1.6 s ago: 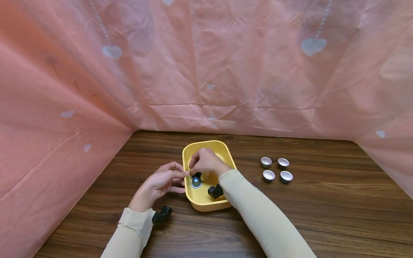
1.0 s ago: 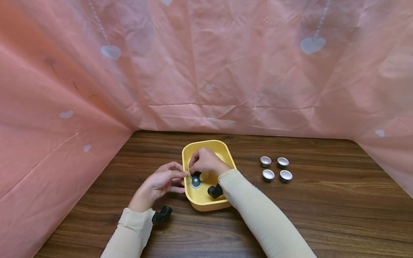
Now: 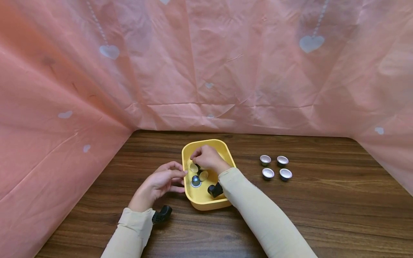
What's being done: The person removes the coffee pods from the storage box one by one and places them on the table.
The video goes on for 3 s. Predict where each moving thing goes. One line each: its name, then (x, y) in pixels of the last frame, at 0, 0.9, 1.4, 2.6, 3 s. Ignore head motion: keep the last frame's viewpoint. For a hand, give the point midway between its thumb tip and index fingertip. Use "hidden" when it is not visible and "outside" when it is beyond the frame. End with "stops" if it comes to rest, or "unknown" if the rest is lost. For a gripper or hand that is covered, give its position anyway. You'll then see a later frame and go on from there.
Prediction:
black coffee pod with silver lid: (195, 168) (192, 166) (191, 165) (191, 165) (190, 157)

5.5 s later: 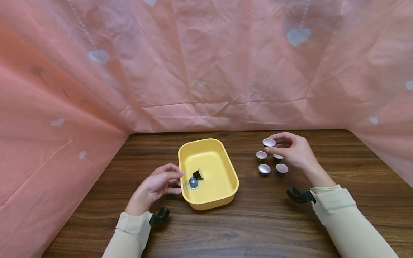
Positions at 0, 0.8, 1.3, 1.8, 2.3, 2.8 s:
black coffee pod with silver lid: (269, 143) (269, 173) (268, 183) (268, 186) stops
right hand: (271, 144) (271, 175) (270, 184) (270, 188) (271, 187) (276, 181)

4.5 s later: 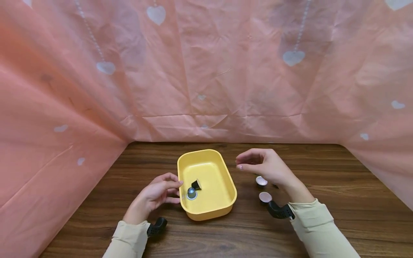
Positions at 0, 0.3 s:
right hand: (241, 164) (229, 159)

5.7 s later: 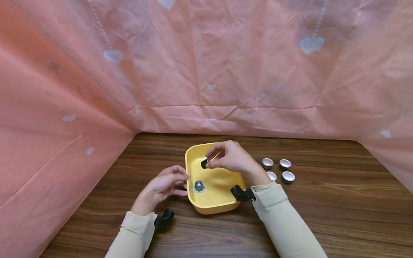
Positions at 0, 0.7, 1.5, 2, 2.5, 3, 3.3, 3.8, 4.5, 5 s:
black coffee pod with silver lid: (205, 163) (216, 162) (233, 162) (248, 165) (263, 169) (277, 172) (283, 174) (287, 176) (293, 186) (295, 190)
right hand: (210, 161) (222, 160) (239, 161) (252, 164) (266, 167) (280, 173) (285, 173) (289, 176) (295, 188) (296, 192)

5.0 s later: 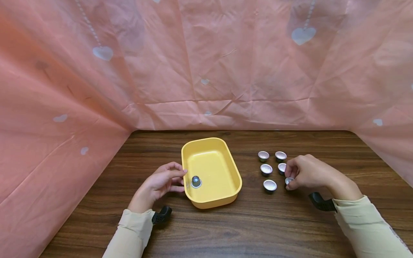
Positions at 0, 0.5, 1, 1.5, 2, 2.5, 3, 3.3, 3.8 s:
right hand: (291, 184) (290, 185) (290, 184) (291, 184) (292, 173) (289, 159) (280, 147) (267, 145) (241, 139)

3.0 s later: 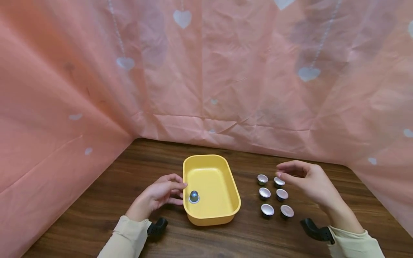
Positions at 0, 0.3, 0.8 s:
right hand: (280, 170) (268, 167) (244, 158)

